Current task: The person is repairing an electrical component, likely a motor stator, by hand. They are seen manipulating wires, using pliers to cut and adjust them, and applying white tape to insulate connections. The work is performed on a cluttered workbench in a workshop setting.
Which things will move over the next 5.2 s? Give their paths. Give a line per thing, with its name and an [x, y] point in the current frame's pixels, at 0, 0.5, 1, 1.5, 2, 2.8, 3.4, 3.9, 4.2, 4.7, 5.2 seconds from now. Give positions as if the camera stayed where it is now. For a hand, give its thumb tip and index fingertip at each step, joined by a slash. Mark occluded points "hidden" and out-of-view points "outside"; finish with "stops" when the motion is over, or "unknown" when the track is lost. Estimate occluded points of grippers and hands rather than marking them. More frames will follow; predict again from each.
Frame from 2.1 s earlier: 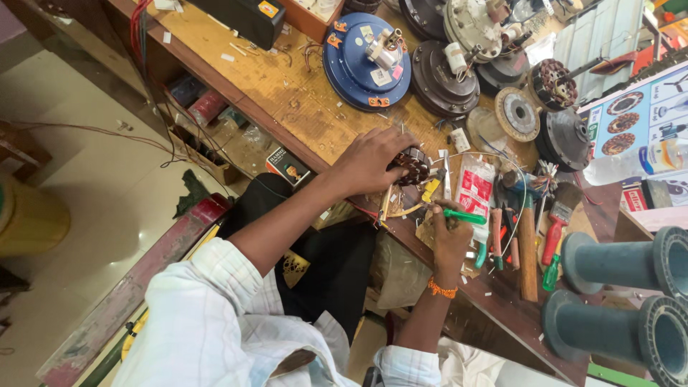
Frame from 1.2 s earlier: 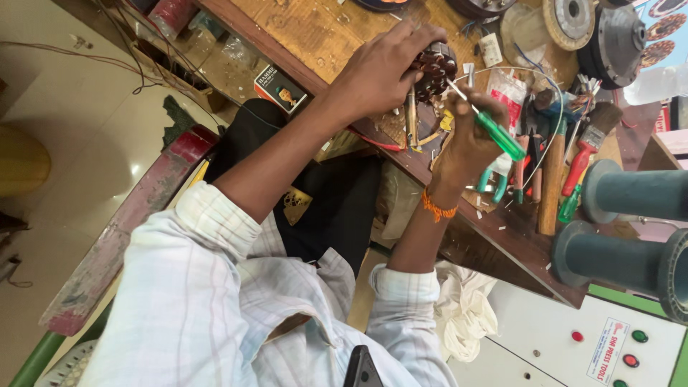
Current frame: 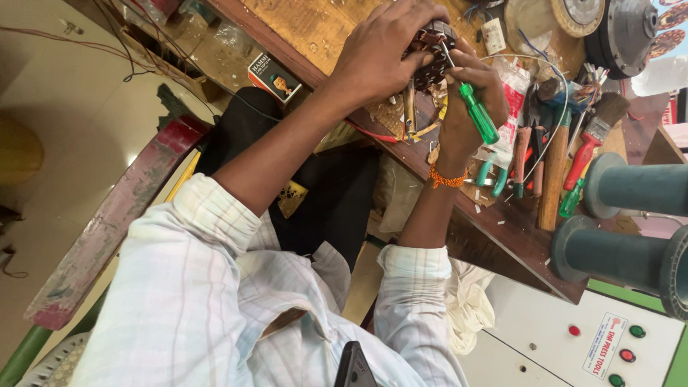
copper-wound motor stator: [431, 55] [433, 53] [433, 53] [425, 57] [424, 62] [418, 58] [415, 49] [416, 47] [418, 64] [424, 65] [401, 72]
green-handled screwdriver: [473, 104] [476, 98] [469, 103] [480, 129] [592, 154] [472, 92] stops
left hand: [428, 55]/[438, 14] [429, 54]/[440, 14] [430, 58]/[438, 21] [430, 59]/[433, 18] [440, 61]/[429, 34] [430, 59]/[431, 24] [418, 41]/[420, 9] [420, 39]/[425, 5] [420, 75]/[435, 12] [419, 75]/outside [371, 36]/[356, 8]
right hand: [448, 68]/[457, 71] [450, 66]/[459, 64] [443, 63]/[450, 60] [459, 87]/[469, 89] [538, 143]/[549, 137] [457, 107]/[470, 89] [423, 89]/[449, 54] [425, 89]/[434, 57] [438, 126]/[444, 104] [403, 147]/[390, 128] [436, 64]/[430, 63]

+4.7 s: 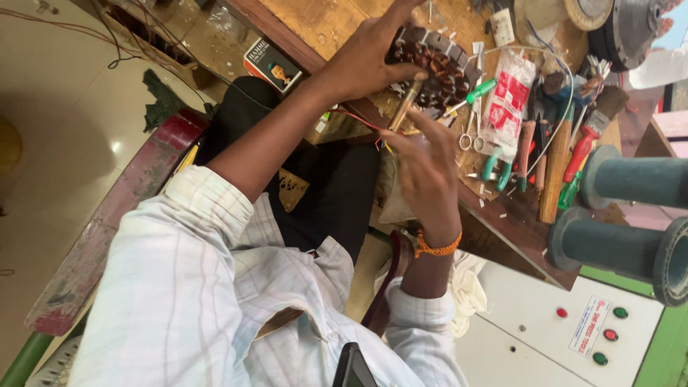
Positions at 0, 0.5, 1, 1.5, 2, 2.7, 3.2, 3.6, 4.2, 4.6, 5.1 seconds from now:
copper-wound motor stator: [430, 68] [408, 76] [412, 55] [423, 50] [423, 50] [423, 50] [417, 34] [404, 54] [398, 53] stops
black smartphone: [353, 368] [353, 368] [353, 368] [343, 385] [450, 289] [450, 247] [450, 221] [450, 221] [450, 221] hidden hidden
left hand: [424, 77]/outside [378, 39]/[362, 10] [339, 126]/[336, 85] [343, 152]/[346, 120] [325, 185]/[317, 146] [359, 162]/[374, 150] [392, 16]/[423, 16] [406, 51]/[418, 52] [371, 98]/[377, 87] [345, 104]/[350, 100] [332, 104]/[340, 102]
right hand: [409, 151]/[396, 132] [443, 68]/[437, 66] [458, 31]/[472, 35] [407, 349]/[339, 350] [492, 307]/[473, 300] [468, 248]/[466, 240] [427, 278]/[428, 269] [425, 275]/[424, 267] [424, 263]/[423, 255] [456, 227]/[452, 221] [460, 114]/[476, 97]

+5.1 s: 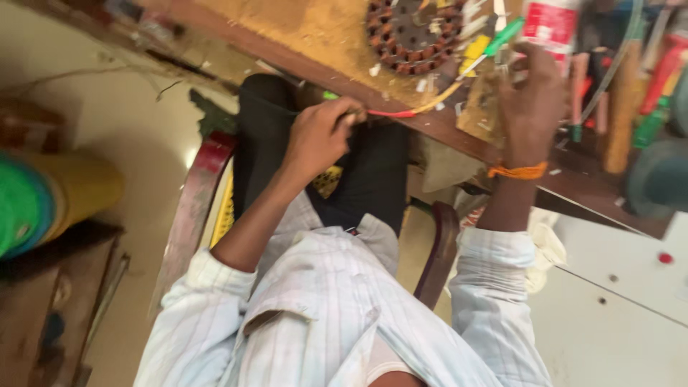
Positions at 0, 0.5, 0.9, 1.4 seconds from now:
steel scissors: [501, 24] [605, 29] [442, 218] [412, 208]
left hand: [353, 116]/[361, 111] [373, 117]/[380, 114] [373, 117]/[381, 115] [381, 116]/[386, 119]
right hand: [505, 73]/[522, 47] [625, 53]/[645, 26] [472, 218]/[480, 205] [414, 202]/[409, 193]

